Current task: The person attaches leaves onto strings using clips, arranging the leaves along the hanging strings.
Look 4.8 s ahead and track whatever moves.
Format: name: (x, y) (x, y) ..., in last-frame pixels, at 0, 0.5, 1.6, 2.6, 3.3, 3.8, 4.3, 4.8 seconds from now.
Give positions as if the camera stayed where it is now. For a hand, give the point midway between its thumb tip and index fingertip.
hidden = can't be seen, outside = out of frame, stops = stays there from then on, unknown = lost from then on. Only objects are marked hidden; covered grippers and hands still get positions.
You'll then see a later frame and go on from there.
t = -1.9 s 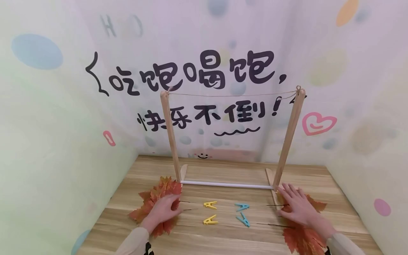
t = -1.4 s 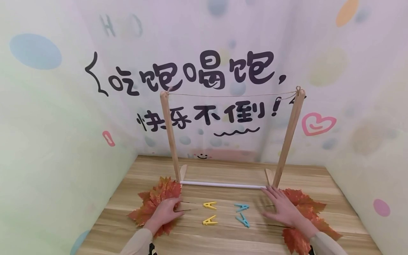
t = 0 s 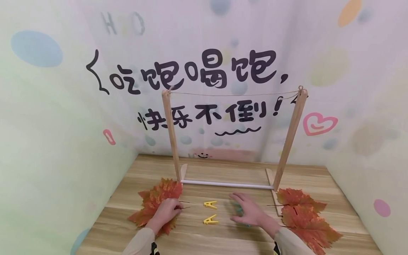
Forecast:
red-orange maple leaf: (152, 214) (152, 214) (154, 215) (166, 215) (170, 200) (184, 183) (194, 169) (197, 148)
yellow clothespin: (210, 205) (210, 205) (210, 205) (214, 205) (216, 193) (220, 183) (226, 168) (228, 152)
left hand: (182, 209) (180, 205) (180, 206) (183, 197) (189, 179) (195, 165) (199, 149) (198, 126)
right hand: (229, 205) (222, 205) (213, 203) (219, 205) (219, 193) (223, 181) (230, 167) (231, 151)

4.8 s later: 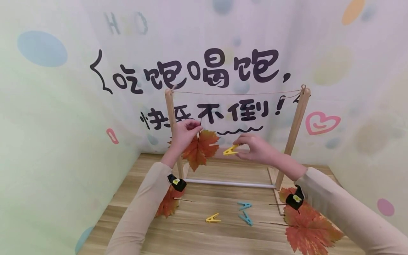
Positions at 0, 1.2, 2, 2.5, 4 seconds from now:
red-orange maple leaf: (200, 147) (198, 134) (198, 133) (197, 132) (197, 130)
yellow clothespin: (231, 151) (217, 109) (206, 90) (203, 89) (199, 91)
left hand: (201, 126) (196, 109) stops
right hand: (234, 150) (221, 109) (209, 89) (206, 88) (201, 88)

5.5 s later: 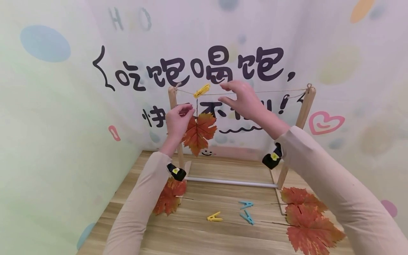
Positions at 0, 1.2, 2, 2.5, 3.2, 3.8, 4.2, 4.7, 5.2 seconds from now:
red-orange maple leaf: (169, 196) (169, 196) (169, 196) (169, 196) (169, 196) (166, 195) (167, 200) (172, 209) (175, 213)
left hand: (193, 107) (183, 141) (181, 168) (179, 184) (185, 196) (189, 200) (189, 196) stops
right hand: (219, 94) (250, 147) (246, 178) (240, 188) (230, 198) (222, 211) (220, 215) stops

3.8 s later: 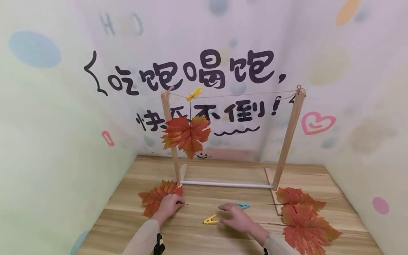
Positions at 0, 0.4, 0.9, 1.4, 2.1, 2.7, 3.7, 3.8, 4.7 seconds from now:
red-orange maple leaf: (157, 198) (158, 202) (162, 212) (165, 216) (172, 211) (178, 202) (195, 176) (197, 173) (206, 158)
yellow clothespin: (210, 220) (210, 221) (211, 220) (210, 221) (220, 222) (228, 201) (235, 164) (235, 161) (234, 140)
left hand: (184, 204) (185, 200) (186, 198) (186, 198) (186, 190) (189, 180) (201, 155) (202, 152) (210, 135)
right hand: (218, 213) (216, 218) (214, 218) (214, 219) (223, 221) (232, 201) (239, 164) (239, 161) (238, 140)

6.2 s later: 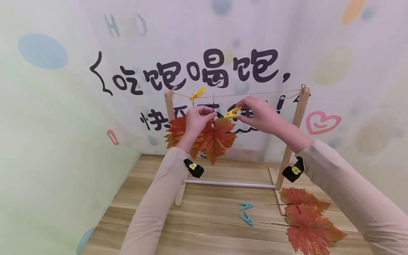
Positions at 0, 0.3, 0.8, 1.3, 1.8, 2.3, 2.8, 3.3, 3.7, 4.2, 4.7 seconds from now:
yellow clothespin: (232, 113) (229, 108) (226, 94) (224, 92) (222, 93) stops
left hand: (214, 112) (215, 112) (215, 110) (215, 111) (215, 110) (214, 110) (215, 111) (210, 112) (214, 123) (229, 150) (241, 169)
right hand: (236, 114) (232, 107) (230, 93) (229, 91) (226, 91) (224, 91) (223, 91) (229, 104) (236, 125) (251, 149) (267, 171)

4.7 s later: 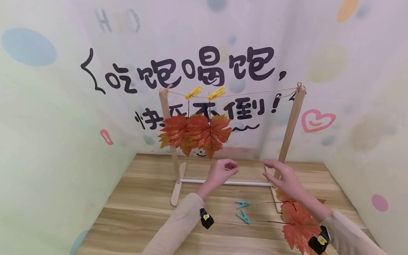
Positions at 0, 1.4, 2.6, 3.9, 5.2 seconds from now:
red-orange maple leaf: (302, 227) (302, 227) (307, 228) (285, 224) (207, 195)
left hand: (238, 168) (264, 209) (269, 224) (266, 197) (207, 181)
right hand: (263, 170) (285, 204) (285, 209) (291, 191) (250, 203)

